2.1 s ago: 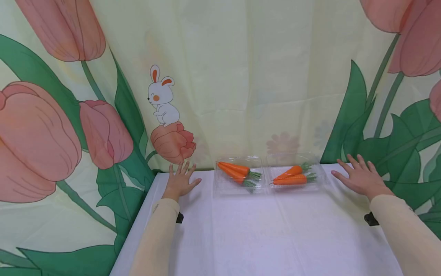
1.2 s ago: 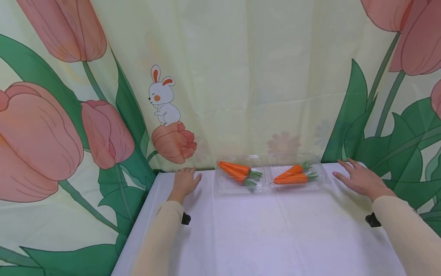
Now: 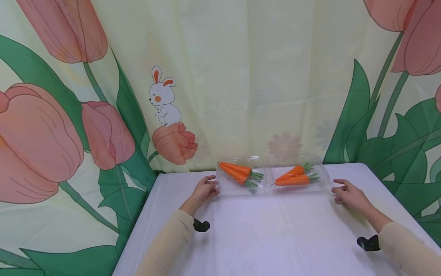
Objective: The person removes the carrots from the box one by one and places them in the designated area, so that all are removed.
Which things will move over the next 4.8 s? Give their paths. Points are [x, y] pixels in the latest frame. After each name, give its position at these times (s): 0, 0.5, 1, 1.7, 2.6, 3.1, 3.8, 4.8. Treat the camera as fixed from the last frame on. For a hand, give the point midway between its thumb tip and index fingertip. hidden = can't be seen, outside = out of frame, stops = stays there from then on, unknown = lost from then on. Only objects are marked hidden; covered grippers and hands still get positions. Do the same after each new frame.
clear plastic clamshell box: [242, 178] [244, 179] [245, 183] [248, 187] [254, 191] stops
orange toy carrot: [238, 176] [240, 177] [240, 181] [243, 186] [249, 190] stops
orange toy carrot: [240, 169] [242, 170] [243, 174] [246, 179] [252, 182] stops
left hand: [218, 181] [221, 182] [220, 187] [223, 194] [229, 198] [233, 199] [233, 203] [232, 206]
right hand: [339, 186] [327, 195] [315, 197] [303, 196] [292, 198] [294, 199] [294, 202] [291, 205]

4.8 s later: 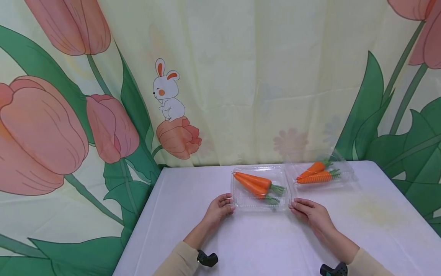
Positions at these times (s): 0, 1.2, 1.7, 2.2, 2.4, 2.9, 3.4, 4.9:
clear plastic clamshell box: [260, 190] [261, 190] [260, 189] [260, 191] [260, 191] [261, 191] [261, 194] [263, 203]
orange toy carrot: [255, 189] [255, 189] [255, 188] [255, 190] [255, 190] [256, 191] [257, 193] [256, 205]
orange toy carrot: [258, 181] [259, 181] [258, 180] [258, 182] [259, 182] [259, 183] [259, 184] [259, 195]
left hand: [236, 202] [236, 205] [235, 203] [235, 203] [235, 203] [232, 195] [235, 189] [231, 173]

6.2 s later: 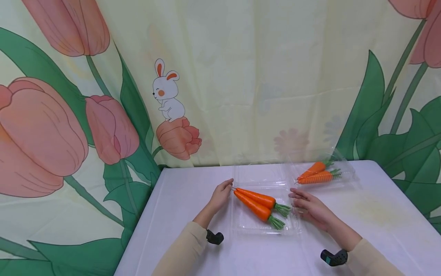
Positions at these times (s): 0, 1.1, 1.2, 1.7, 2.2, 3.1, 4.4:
left hand: [234, 183] [236, 191] stops
right hand: [296, 196] [292, 194] [288, 192] [267, 198] [263, 201] [263, 202] [256, 210]

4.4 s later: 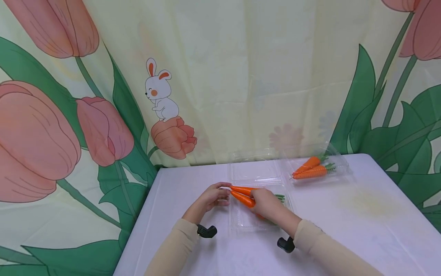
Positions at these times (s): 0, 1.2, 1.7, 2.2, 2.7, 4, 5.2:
orange toy carrot: [252, 205] [266, 179] [289, 179] [313, 196] [319, 206] [324, 217] [325, 209]
right hand: [252, 207] [268, 182] [292, 181] [315, 199] [323, 208] [321, 216] [330, 202]

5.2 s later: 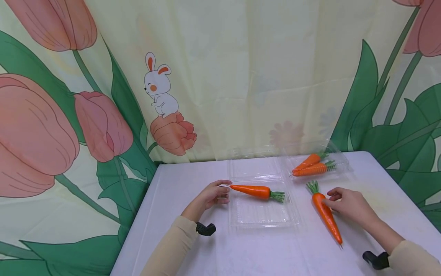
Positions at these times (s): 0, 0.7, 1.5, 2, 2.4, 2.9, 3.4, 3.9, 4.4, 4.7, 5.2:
orange toy carrot: [256, 192] [256, 192] [256, 192] [258, 191] [258, 192] [259, 187] [271, 185] [289, 183] [285, 192] [282, 198] [279, 200]
right hand: [330, 200] [297, 181] [276, 196] [272, 196] [278, 197] [281, 187] [291, 175] [299, 159] [286, 172] [280, 176] [276, 188]

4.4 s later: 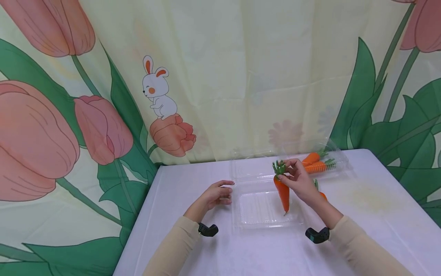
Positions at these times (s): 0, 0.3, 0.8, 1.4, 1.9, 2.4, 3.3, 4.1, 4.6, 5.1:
clear plastic clamshell box: [266, 206] [266, 206] [266, 206] [266, 206] [266, 206] [266, 206] [262, 210] [244, 214] [230, 212] [230, 212]
orange toy carrot: [283, 191] [281, 197] [279, 199] [256, 205] [259, 203] [260, 200] [286, 188] [325, 191] [343, 203] [346, 211]
left hand: [235, 188] [235, 188] [236, 188] [236, 190] [236, 190] [235, 191] [231, 192] [214, 196] [202, 195] [219, 184]
right hand: [284, 172] [279, 175] [275, 188] [269, 204] [267, 211] [268, 207] [294, 196] [335, 199] [353, 213] [356, 223]

